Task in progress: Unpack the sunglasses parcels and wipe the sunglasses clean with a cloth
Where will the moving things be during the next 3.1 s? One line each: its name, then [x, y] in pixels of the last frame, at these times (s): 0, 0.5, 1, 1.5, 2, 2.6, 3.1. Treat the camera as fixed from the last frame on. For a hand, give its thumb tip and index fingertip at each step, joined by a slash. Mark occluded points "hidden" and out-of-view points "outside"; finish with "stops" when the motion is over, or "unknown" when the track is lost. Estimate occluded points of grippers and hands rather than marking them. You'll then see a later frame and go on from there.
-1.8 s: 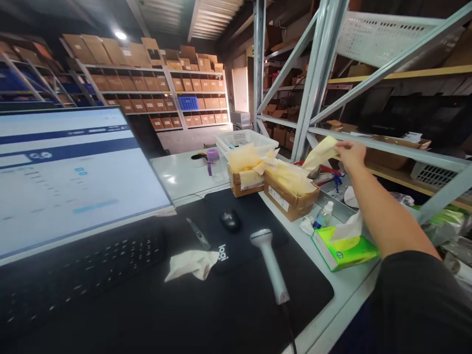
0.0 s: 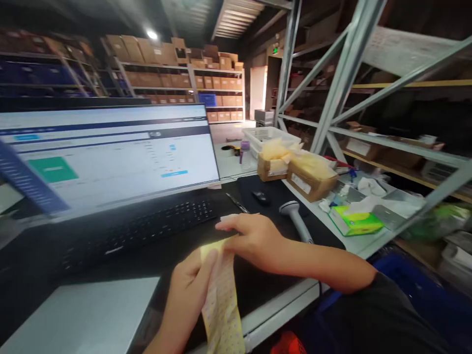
yellow sticker sheet: [222, 298] [228, 280] [285, 201] [290, 204] [259, 212] stops
silver and pink product box: [88, 319] [88, 319] [88, 319] [88, 319] [133, 311] [102, 353] [106, 346]
left hand: [219, 251]/[225, 257] [220, 244]/[222, 256] [204, 252]/[210, 239] [161, 330]/[163, 302] outside/[112, 277] outside/[73, 297] outside/[78, 293]
right hand: [228, 245]/[227, 251] [249, 246]/[247, 236] [288, 199]/[299, 169] [291, 186]/[285, 173] unknown

